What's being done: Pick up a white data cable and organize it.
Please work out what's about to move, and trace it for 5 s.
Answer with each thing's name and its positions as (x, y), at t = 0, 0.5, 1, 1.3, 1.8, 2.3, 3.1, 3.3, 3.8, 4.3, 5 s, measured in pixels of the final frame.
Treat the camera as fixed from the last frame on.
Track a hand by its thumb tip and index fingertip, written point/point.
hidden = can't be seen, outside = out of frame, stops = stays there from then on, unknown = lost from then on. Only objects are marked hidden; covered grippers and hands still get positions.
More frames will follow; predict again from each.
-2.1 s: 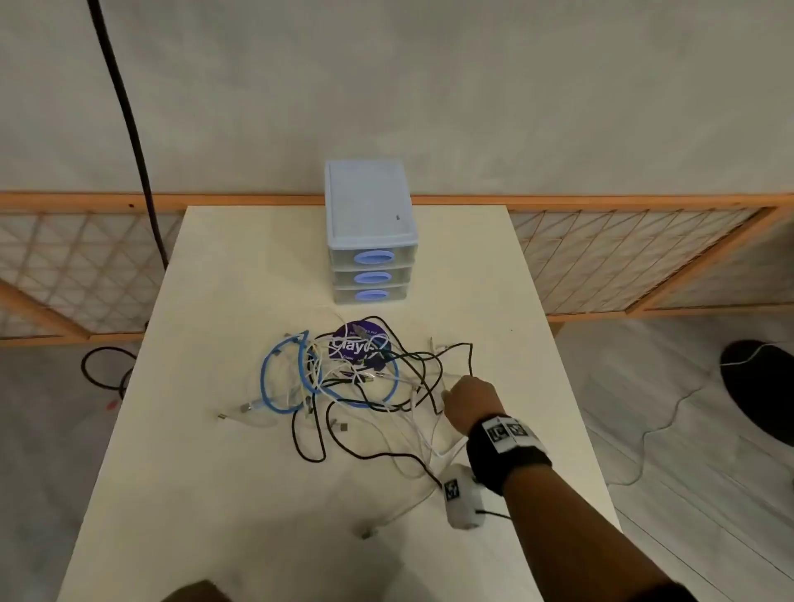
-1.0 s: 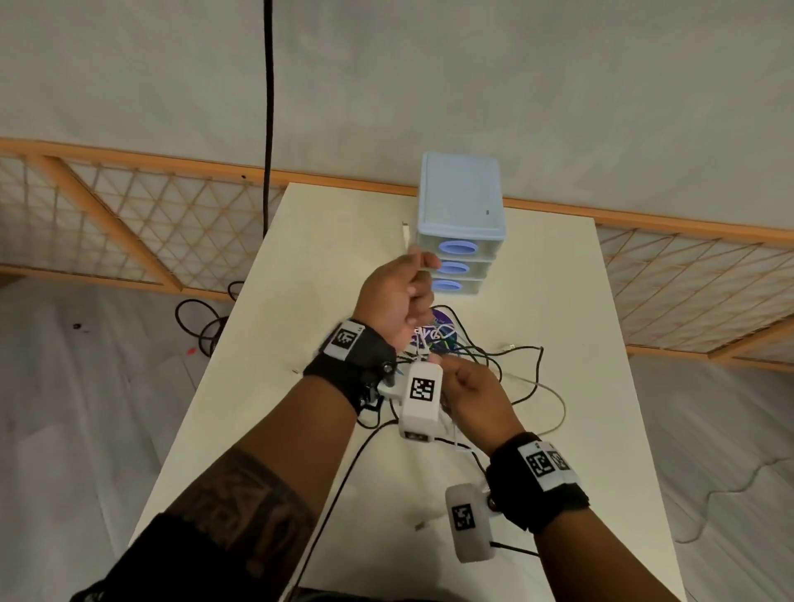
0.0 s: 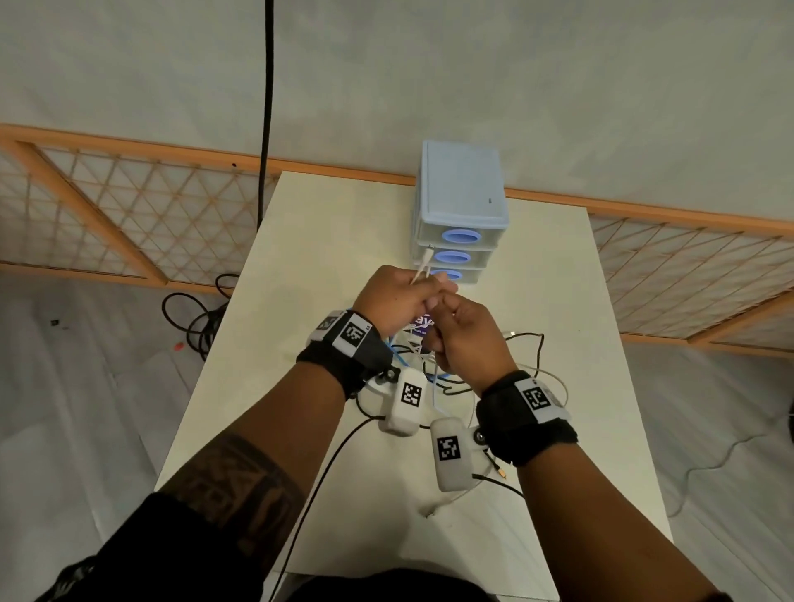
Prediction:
thin white data cable: (421, 274) (413, 273) (406, 271) (421, 276) (421, 278) (423, 290) (424, 287) (410, 288) (406, 279) (370, 213) (368, 216)
left hand: (442, 275)/(451, 288) (432, 280)/(435, 291) (430, 279)/(423, 298) (434, 278)/(425, 298) (440, 292)/(428, 308) (425, 257)/(413, 283) (422, 278)/(409, 304) (409, 285)/(409, 289) (418, 283)/(408, 299) (366, 213)/(377, 241) (343, 229)/(354, 253)
right hand: (434, 300)/(420, 317) (437, 305)/(425, 327) (427, 309)/(413, 332) (430, 299)/(423, 330) (430, 306)/(421, 332) (432, 315)/(424, 344) (428, 313)/(421, 334) (418, 312)/(409, 331) (417, 301)/(408, 327) (430, 332)/(422, 353) (412, 306)/(408, 311)

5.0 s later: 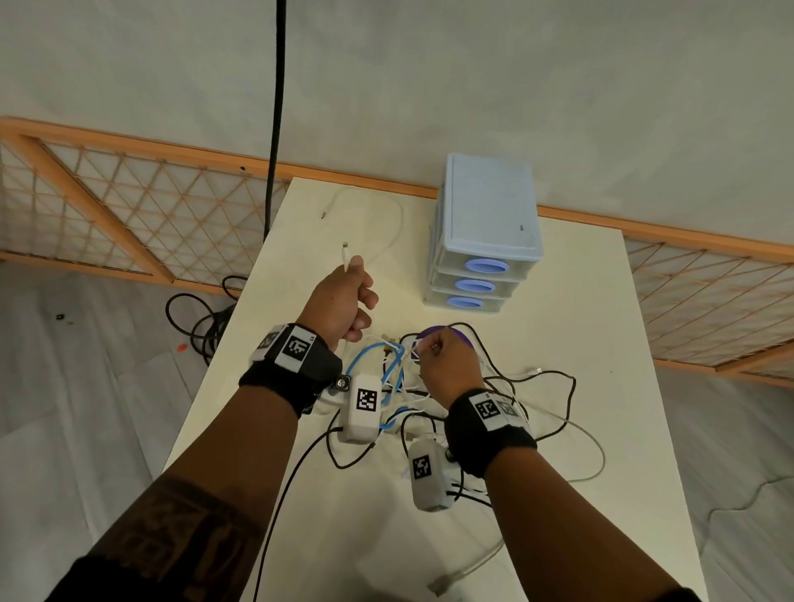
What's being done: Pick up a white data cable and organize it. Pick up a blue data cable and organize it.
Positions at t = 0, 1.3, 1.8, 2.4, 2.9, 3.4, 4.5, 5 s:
thin white data cable: (385, 245) (388, 252) (398, 253) (406, 255) (411, 251) (408, 240) (406, 228) (395, 233)
blue data cable: (393, 364) (393, 364) (393, 364) (443, 445) (470, 413) (451, 399) (451, 326) (433, 318)
left hand: (355, 258)/(367, 285) (387, 286)/(405, 304) (397, 287)/(416, 304) (403, 280)/(424, 299) (433, 293)/(449, 305) (410, 277)/(425, 295) (413, 243)/(424, 274) (417, 254)/(425, 272)
right hand: (429, 342)/(423, 347) (471, 375)/(474, 378) (474, 393)/(487, 394) (495, 397)/(491, 393) (452, 320)/(438, 325) (431, 334)/(425, 344) (451, 321)/(427, 328) (435, 331)/(423, 359)

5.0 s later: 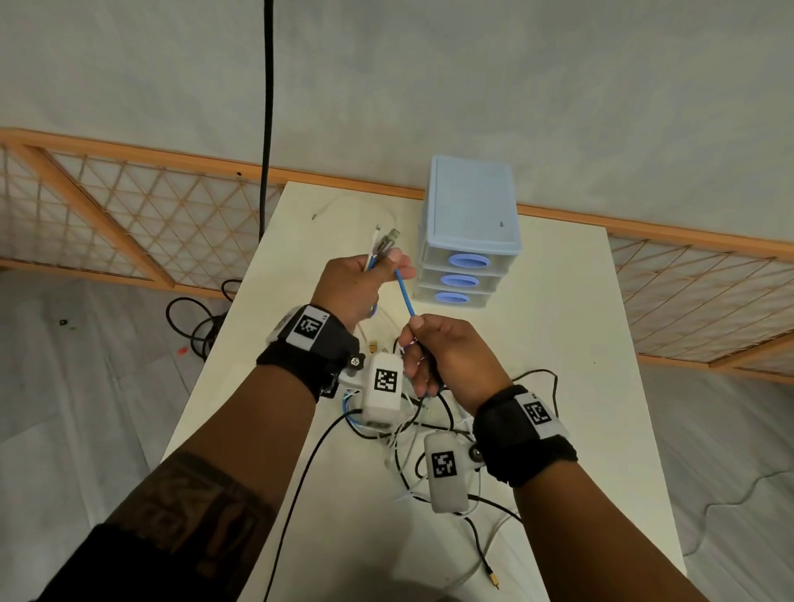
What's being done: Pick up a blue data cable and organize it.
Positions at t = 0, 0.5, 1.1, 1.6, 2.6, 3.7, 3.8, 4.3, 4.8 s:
thin white data cable: (376, 228) (338, 230) (331, 231) (389, 229) (395, 241) (390, 232) (390, 232) (375, 220) (391, 239)
blue data cable: (408, 304) (397, 289) (393, 279) (414, 282) (431, 296) (400, 284) (381, 303) (349, 329) (351, 289)
left hand: (397, 248)/(405, 265) (378, 237)/(380, 244) (371, 238)/(373, 246) (406, 274)/(397, 287) (432, 293)/(412, 305) (391, 259)/(394, 282) (370, 247)/(383, 277) (353, 248)/(372, 261) (354, 174)/(348, 202)
right hand: (414, 319)/(402, 345) (413, 323)/(407, 356) (409, 331)/(403, 366) (405, 318)/(401, 350) (412, 318)/(404, 347) (426, 316)/(405, 324) (425, 330)/(407, 330) (401, 286)/(411, 247) (438, 376)/(422, 376)

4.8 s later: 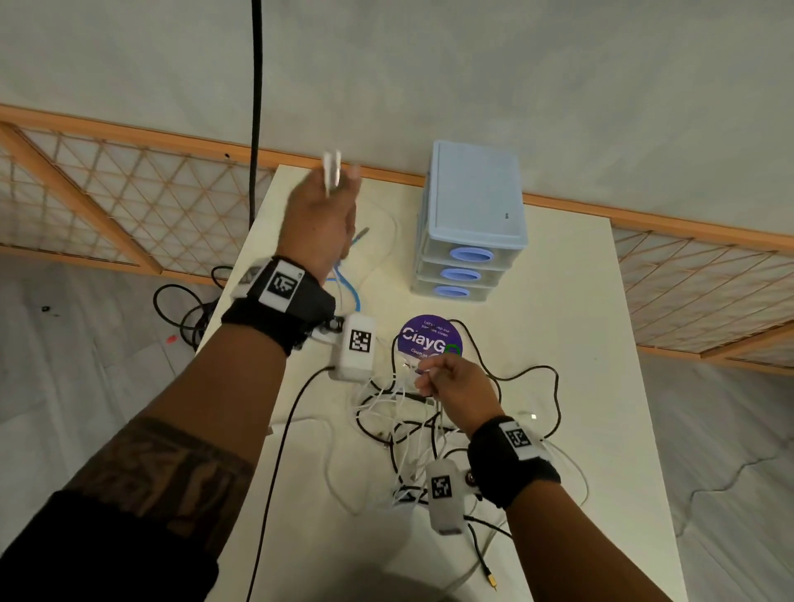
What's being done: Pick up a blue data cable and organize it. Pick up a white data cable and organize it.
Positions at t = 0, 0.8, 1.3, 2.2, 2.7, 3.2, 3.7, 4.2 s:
blue data cable: (347, 285) (298, 298) (300, 292) (301, 303) (298, 303) (295, 306) (342, 333) (287, 306)
white data cable: hidden hidden (411, 387) (397, 331) (390, 334) (412, 319) (393, 311) (390, 297)
left hand: (352, 161)/(345, 193) (362, 267)/(358, 276) (365, 277)/(367, 283) (411, 308)/(409, 326) (377, 277)/(386, 293) (412, 289)/(370, 305) (377, 246)/(385, 282) (388, 252)/(390, 277)
right hand: (438, 374)/(421, 375) (409, 362)/(414, 362) (421, 380)/(433, 386) (397, 344)/(408, 352) (407, 353)/(421, 353) (425, 323)/(426, 366) (405, 329)/(396, 356) (404, 320)/(388, 343)

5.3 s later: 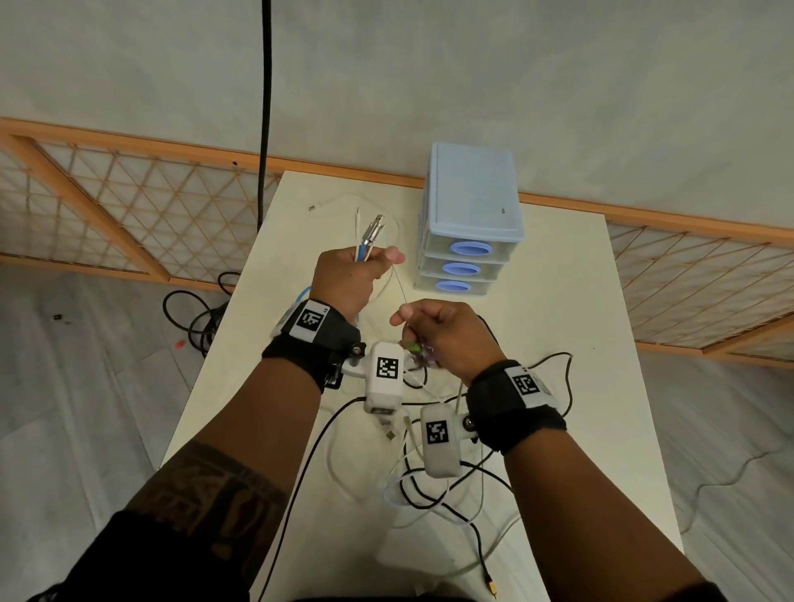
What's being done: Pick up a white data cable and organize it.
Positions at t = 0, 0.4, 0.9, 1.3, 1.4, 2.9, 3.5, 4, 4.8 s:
blue data cable: (304, 295) (353, 313) (352, 316) (299, 297) (347, 309) (297, 303) (306, 293) stops
white data cable: (401, 287) (405, 282) (387, 281) (400, 285) (394, 280) (370, 328) hidden hidden hidden
flat white data cable: hidden hidden hidden hidden hidden (394, 422) (409, 332) (399, 354) (386, 350)
left hand: (391, 246)/(395, 254) (387, 232)/(388, 244) (392, 252)/(388, 268) (369, 253)/(372, 274) (341, 238)/(359, 253) (350, 266)/(348, 278) (383, 281)/(374, 294) (396, 288)/(397, 304) (391, 259)/(366, 278)
right hand: (406, 309)/(395, 326) (414, 307)/(405, 331) (412, 324)/(404, 326) (404, 321)/(389, 329) (405, 327)/(391, 330) (384, 419)/(408, 418) (412, 305)/(404, 321) (397, 308)/(392, 324) (397, 368)/(417, 378)

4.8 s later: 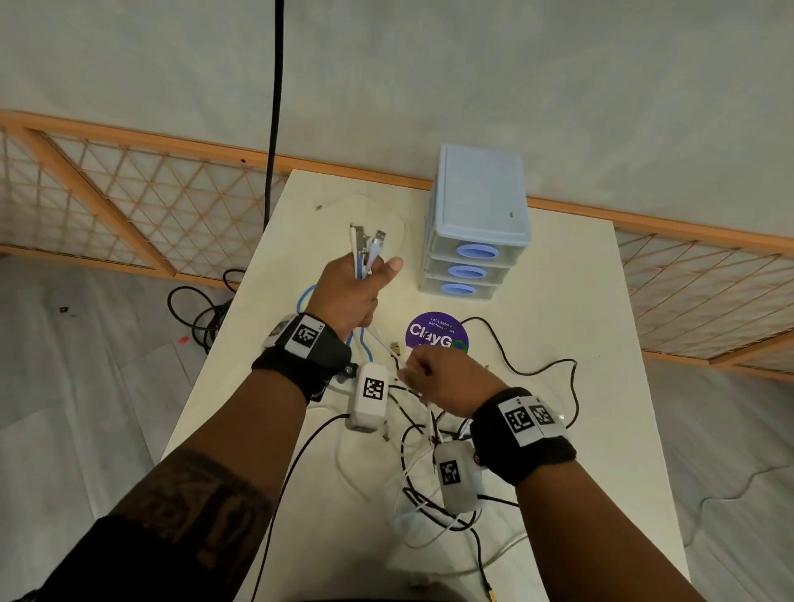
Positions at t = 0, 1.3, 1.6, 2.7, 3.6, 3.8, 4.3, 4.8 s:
flat white data cable: (390, 351) (411, 312) (418, 329) (417, 327) (424, 332) (414, 315) (408, 307) (418, 322)
left hand: (396, 260)/(371, 279) (406, 269)/(411, 288) (434, 305)/(419, 326) (422, 309)/(403, 321) (441, 301)/(417, 319) (405, 269)/(401, 280) (391, 258)/(385, 266) (413, 286)/(403, 298)
right hand: (399, 370)/(419, 381) (407, 324)/(400, 355) (407, 325)/(397, 350) (416, 334)/(409, 361) (425, 335)/(417, 363) (424, 341)/(420, 371) (423, 343)/(419, 374) (426, 341)/(415, 363)

